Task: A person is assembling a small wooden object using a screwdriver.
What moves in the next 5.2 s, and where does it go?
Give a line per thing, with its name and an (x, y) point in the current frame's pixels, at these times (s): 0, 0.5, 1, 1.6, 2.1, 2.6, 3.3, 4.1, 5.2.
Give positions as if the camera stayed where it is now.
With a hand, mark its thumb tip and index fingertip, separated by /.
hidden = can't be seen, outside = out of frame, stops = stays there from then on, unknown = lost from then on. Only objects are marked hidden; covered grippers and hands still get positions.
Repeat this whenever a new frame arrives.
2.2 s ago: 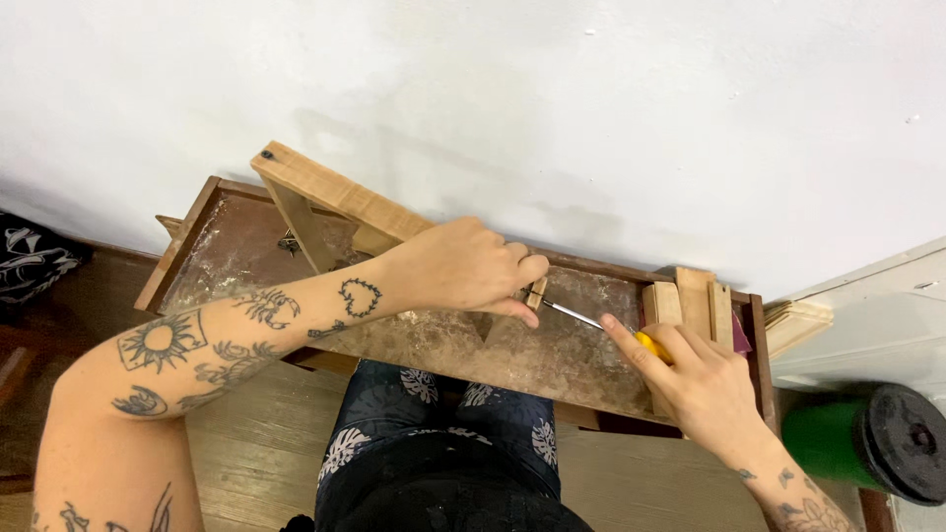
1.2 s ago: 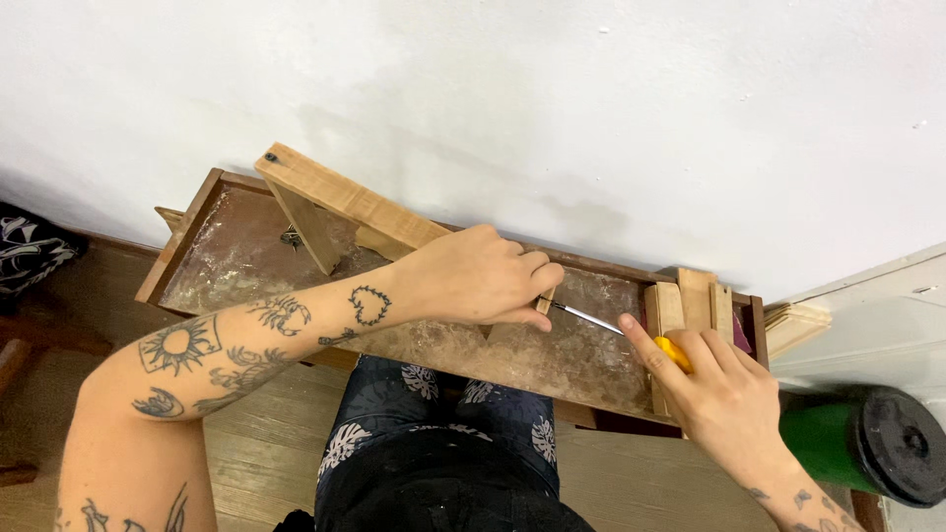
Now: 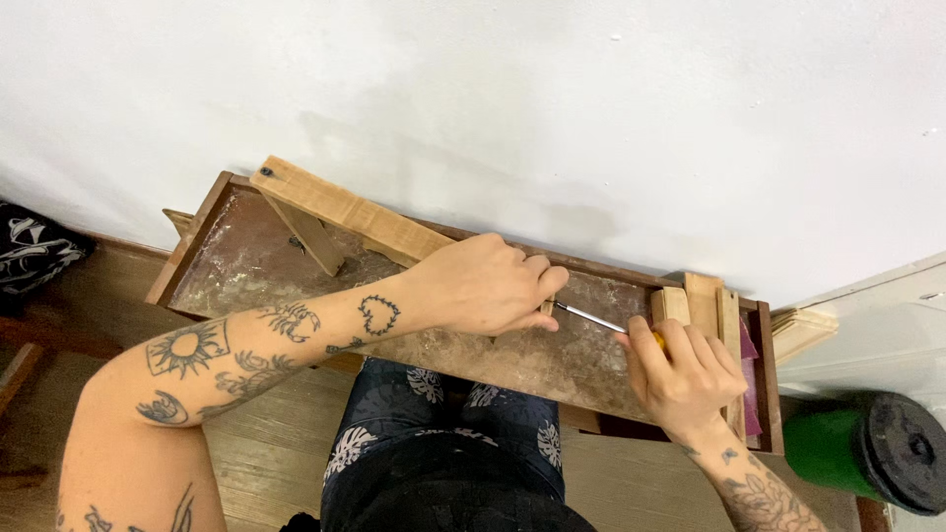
yellow-handled screwdriver: (652, 340) (640, 343) (638, 373) (645, 354) (648, 347) (647, 356) (635, 373) (642, 357) (639, 354)
wooden slat frame: (390, 244) (388, 243) (389, 241) (376, 242) (377, 238) (387, 226) (388, 231) (389, 220) (393, 221)
left hand: (556, 331)/(536, 282) (553, 330)/(532, 286) (545, 339)/(525, 295) (514, 337)/(508, 285) (524, 326)/(508, 278) (524, 334)/(509, 281) (524, 344)/(504, 285) (525, 337)/(503, 277) (529, 340)/(515, 283)
right hand: (619, 336)/(634, 324) (621, 335)/(639, 356) (655, 407)/(629, 369) (666, 372)/(618, 345) (662, 370)/(624, 337) (658, 358)/(615, 340) (642, 384)/(604, 346) (665, 359)/(603, 332) (642, 376)/(606, 328)

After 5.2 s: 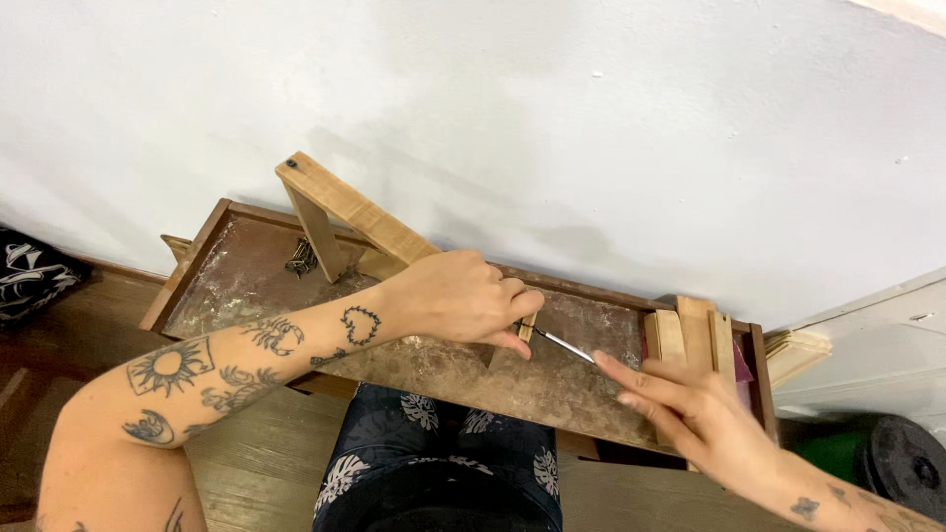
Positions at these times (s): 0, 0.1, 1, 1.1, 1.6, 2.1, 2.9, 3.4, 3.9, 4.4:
yellow-handled screwdriver: (633, 378) (633, 396) (633, 374) (648, 371) (631, 400) (641, 371) (643, 381) (639, 371) (643, 381) (639, 390)
right hand: (636, 400)/(599, 353) (630, 400)/(593, 358) (644, 401)/(602, 352) (661, 373)/(600, 348) (628, 401)/(585, 363) (648, 374)/(594, 349) (654, 367)/(589, 353) (640, 365)/(587, 340) (629, 388)/(588, 349) (624, 401)/(615, 345)

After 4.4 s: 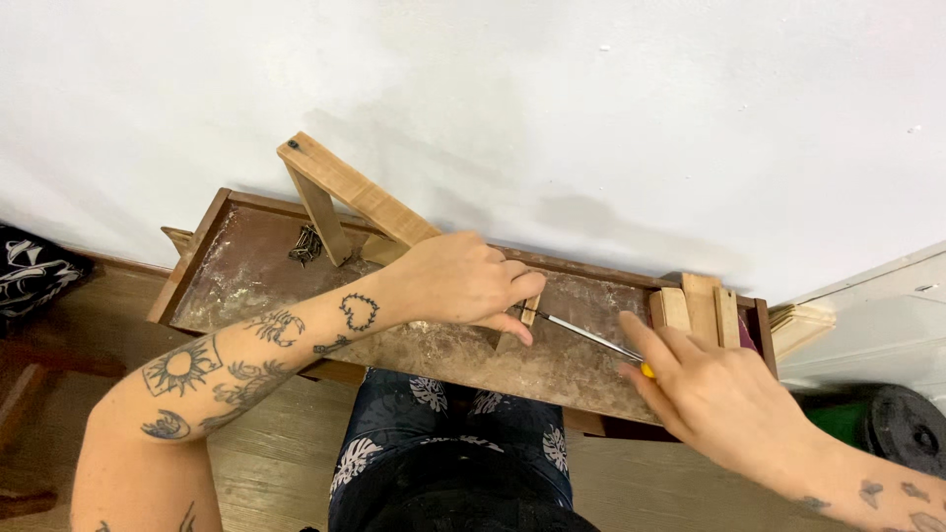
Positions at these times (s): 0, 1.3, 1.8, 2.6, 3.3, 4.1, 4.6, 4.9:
yellow-handled screwdriver: (645, 365) (652, 348) (649, 339) (612, 325) (592, 311) (604, 291) (599, 306) (593, 309)
wooden slat frame: (390, 229) (393, 227) (394, 218) (409, 229) (403, 248) stops
left hand: (527, 347)/(508, 289) (528, 348)/(508, 287) (519, 335)/(495, 277) (537, 345)/(516, 292) (536, 320)/(511, 277) (551, 301)/(522, 268) (543, 312)/(514, 271) (539, 315)/(516, 269)
right hand: (630, 376)/(620, 321) (685, 363)/(630, 334) (674, 350)/(623, 324) (573, 338)/(555, 290) (554, 318)/(551, 273) (572, 301)/(559, 259) (560, 310)/(554, 269) (556, 313)/(555, 266)

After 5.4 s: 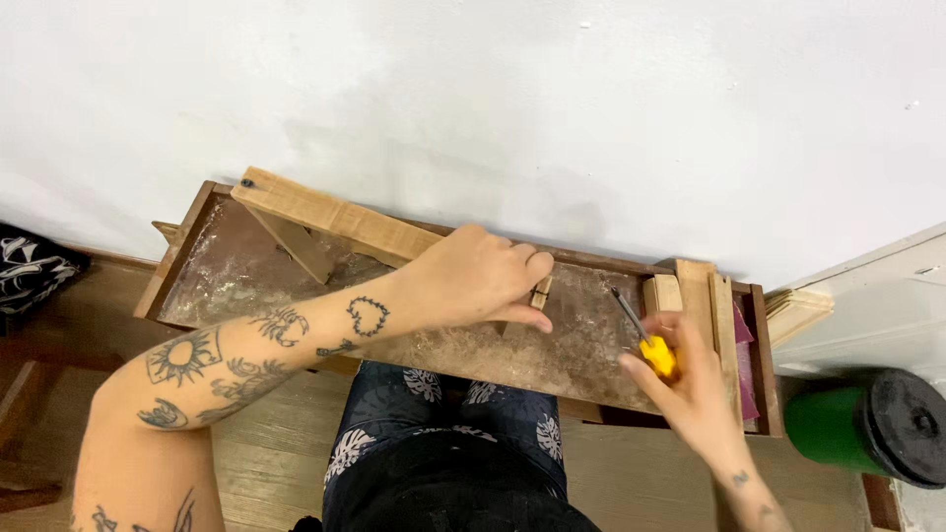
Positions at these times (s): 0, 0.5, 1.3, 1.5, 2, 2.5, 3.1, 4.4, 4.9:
yellow-handled screwdriver: (650, 346) (660, 343) (669, 340) (669, 338) (666, 341) (664, 342) (662, 359) (665, 348) (663, 348)
left hand: (545, 331)/(529, 272) (536, 322)/(500, 269) (543, 325)/(508, 268) (544, 322)/(507, 265) (544, 325)/(506, 270) (545, 329)/(512, 271) (543, 335)/(515, 280) (541, 337)/(507, 281) (539, 333)/(506, 275)
right hand: (628, 356)/(636, 332) (685, 356)/(638, 334) (682, 352)/(646, 333) (681, 352)/(643, 330) (678, 357)/(644, 333) (673, 362)/(646, 329) (663, 384)/(670, 367) (688, 363)/(638, 331) (687, 364)/(635, 334)

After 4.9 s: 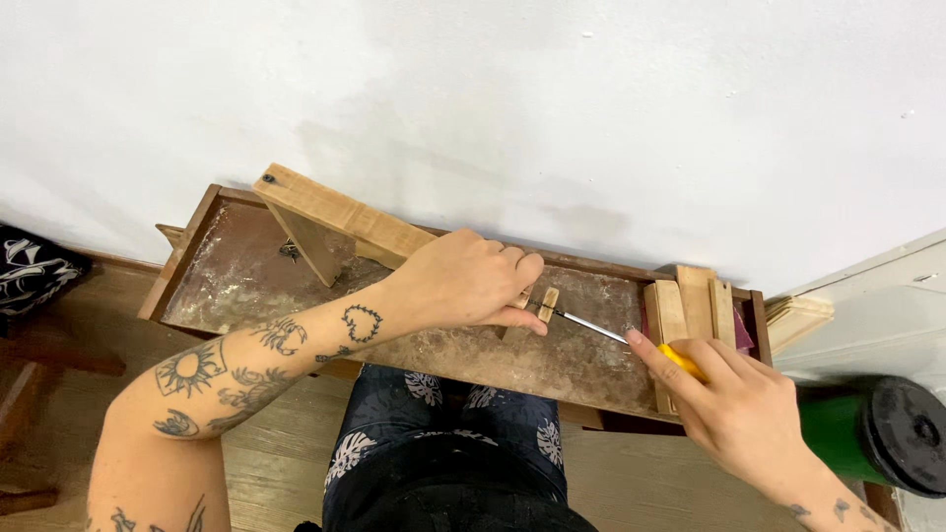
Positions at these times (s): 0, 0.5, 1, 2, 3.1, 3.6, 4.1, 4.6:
yellow-handled screwdriver: (662, 350) (663, 353) (662, 352) (662, 354) (652, 367) (653, 363) (658, 354) (662, 342)
right hand: (686, 367)/(634, 336) (683, 368)/(636, 338) (686, 370)/(636, 338) (688, 370)/(637, 337) (663, 380)/(626, 338) (673, 382)/(636, 339) (685, 354)/(628, 335) (670, 365)/(632, 319)

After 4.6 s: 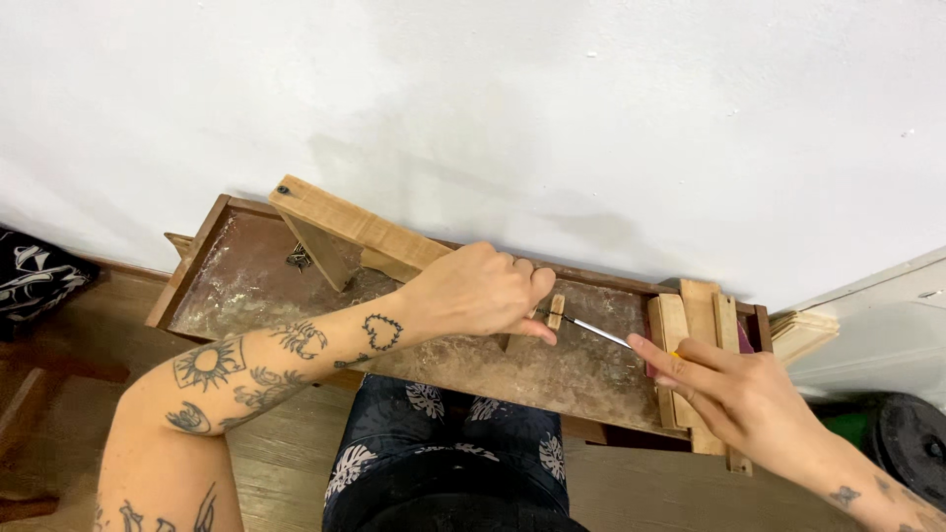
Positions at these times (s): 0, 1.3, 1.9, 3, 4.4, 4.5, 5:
yellow-handled screwdriver: (665, 358) (680, 352) (677, 353) (660, 342) (654, 374) (660, 365) (659, 375)
left hand: (552, 347)/(512, 294) (547, 342)/(519, 294) (547, 346)/(520, 296) (547, 345)/(515, 296) (529, 372)/(509, 315) (530, 366)/(508, 307) (542, 357)/(518, 301)
right hand: (673, 381)/(635, 335) (715, 344)/(641, 336) (692, 347)/(642, 338) (661, 360)/(623, 321) (652, 392)/(612, 351) (660, 378)/(616, 348) (655, 383)/(615, 351)

